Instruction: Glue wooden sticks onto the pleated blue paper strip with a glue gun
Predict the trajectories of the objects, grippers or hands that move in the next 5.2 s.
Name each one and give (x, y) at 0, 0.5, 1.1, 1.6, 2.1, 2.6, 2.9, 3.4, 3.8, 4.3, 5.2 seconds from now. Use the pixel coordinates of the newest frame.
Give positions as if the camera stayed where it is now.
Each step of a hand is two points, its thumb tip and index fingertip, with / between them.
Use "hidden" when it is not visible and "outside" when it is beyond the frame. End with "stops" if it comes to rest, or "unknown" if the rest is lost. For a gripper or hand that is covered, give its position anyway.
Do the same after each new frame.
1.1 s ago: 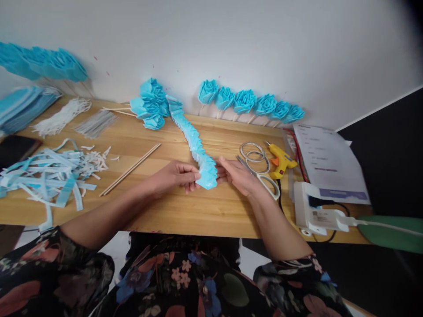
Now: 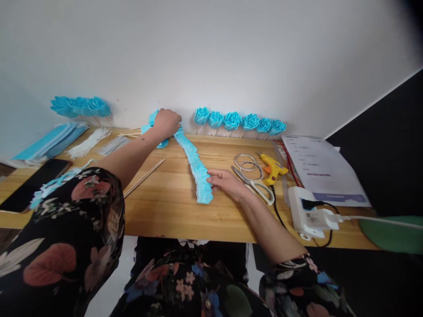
pleated blue paper strip: (194, 161) (193, 154) (190, 148) (190, 150) (194, 151) (194, 147) (193, 147) stops
left hand: (177, 124)/(177, 124) (182, 100)/(184, 101) (182, 96)/(186, 98) (182, 104)/(184, 107) (199, 103)/(202, 108) (202, 107)/(197, 112) (202, 110)/(194, 118) (204, 112)/(190, 124) (199, 114)/(193, 126) (199, 112)/(193, 124) (195, 111)/(192, 120)
right hand: (203, 183)/(199, 178) (199, 181)/(198, 179) (207, 146)/(205, 159) (207, 145)/(204, 155) (201, 115)/(201, 112) (208, 103)/(210, 111) (209, 100)/(208, 109) (199, 109)/(206, 120) (204, 106)/(206, 120) (202, 106)/(205, 117) (208, 100)/(208, 114)

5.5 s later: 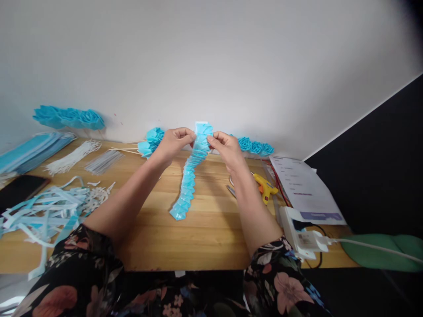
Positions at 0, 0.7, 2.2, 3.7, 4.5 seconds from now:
pleated blue paper strip: (190, 170) (192, 168) (196, 167) (195, 165) (199, 161)
left hand: (198, 135)/(194, 143) (198, 130)/(196, 140) (197, 134)/(193, 141) (197, 135)/(194, 130) (200, 141)/(198, 133)

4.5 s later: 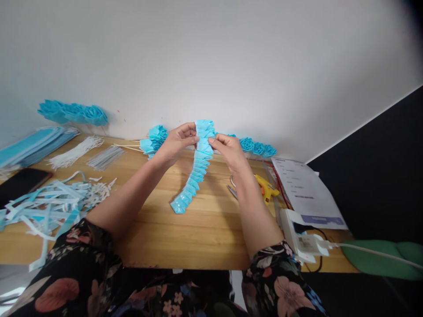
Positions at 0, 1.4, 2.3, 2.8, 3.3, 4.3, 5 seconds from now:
pleated blue paper strip: (201, 160) (201, 149) (203, 142) (203, 137) (207, 129) (207, 128) (202, 124)
left hand: (203, 139)/(201, 132) (197, 131)/(199, 119) (197, 133)/(200, 118) (201, 139)/(200, 119) (201, 135)/(202, 122) (201, 134)/(204, 120) (199, 135)/(196, 117)

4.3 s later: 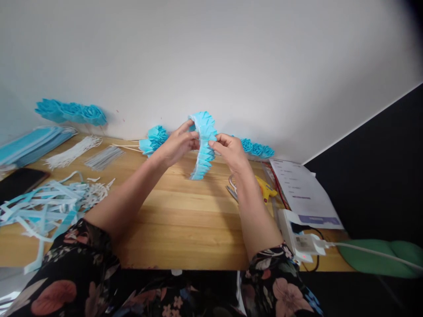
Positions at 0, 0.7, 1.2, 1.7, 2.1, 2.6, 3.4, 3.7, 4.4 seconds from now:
pleated blue paper strip: (206, 129) (201, 124) (204, 124) (201, 120) (204, 121) (202, 121) (205, 142) (203, 141) (200, 141)
left hand: (201, 135)/(203, 121) (199, 136)/(196, 117) (204, 142)/(202, 118) (200, 136)/(197, 112) (205, 142)/(202, 116) (201, 138)/(197, 116) (205, 167)/(201, 141) (203, 167)/(198, 141) (201, 165)/(195, 138)
right hand: (207, 142)/(213, 147) (206, 139)/(206, 146) (205, 142)/(211, 149) (202, 144)/(206, 150) (205, 142)/(211, 149) (214, 133)/(206, 145) (211, 164)/(209, 171) (214, 167)/(207, 174) (206, 174)/(204, 177)

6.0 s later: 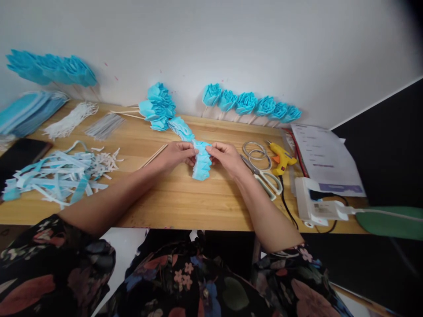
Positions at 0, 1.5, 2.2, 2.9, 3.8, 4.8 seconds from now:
pleated blue paper strip: (195, 144) (193, 138) (191, 136) (193, 134) stops
left hand: (203, 152)/(196, 156) (200, 143)/(195, 153) (196, 148)/(192, 152) (197, 152)/(194, 156) (199, 147)/(194, 154) (199, 154)/(194, 157)

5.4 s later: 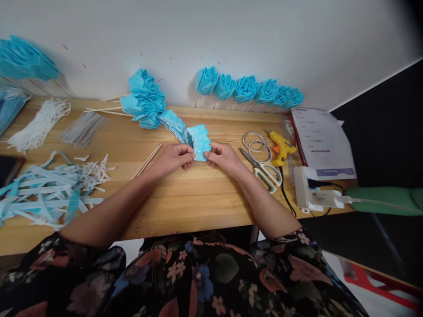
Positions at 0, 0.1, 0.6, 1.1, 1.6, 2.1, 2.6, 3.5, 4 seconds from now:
pleated blue paper strip: (188, 133) (188, 132) (190, 132) (188, 133) (191, 139) (204, 144) (190, 159) (208, 170) (208, 170)
left hand: (198, 158)/(192, 161) (197, 156)/(191, 160) (198, 157)/(191, 160) (198, 158)/(192, 161) (189, 134)/(197, 153) (188, 129)/(201, 148) (192, 142)/(192, 142) (192, 146)/(195, 130) (187, 121)/(186, 123)
right hand: (198, 154)/(206, 157) (199, 152)/(206, 156) (202, 152)/(205, 155) (209, 140)/(206, 152) (209, 151)/(209, 152) (234, 161)/(227, 161) (207, 146)/(204, 159) (207, 149)/(200, 132) (206, 151)/(198, 132)

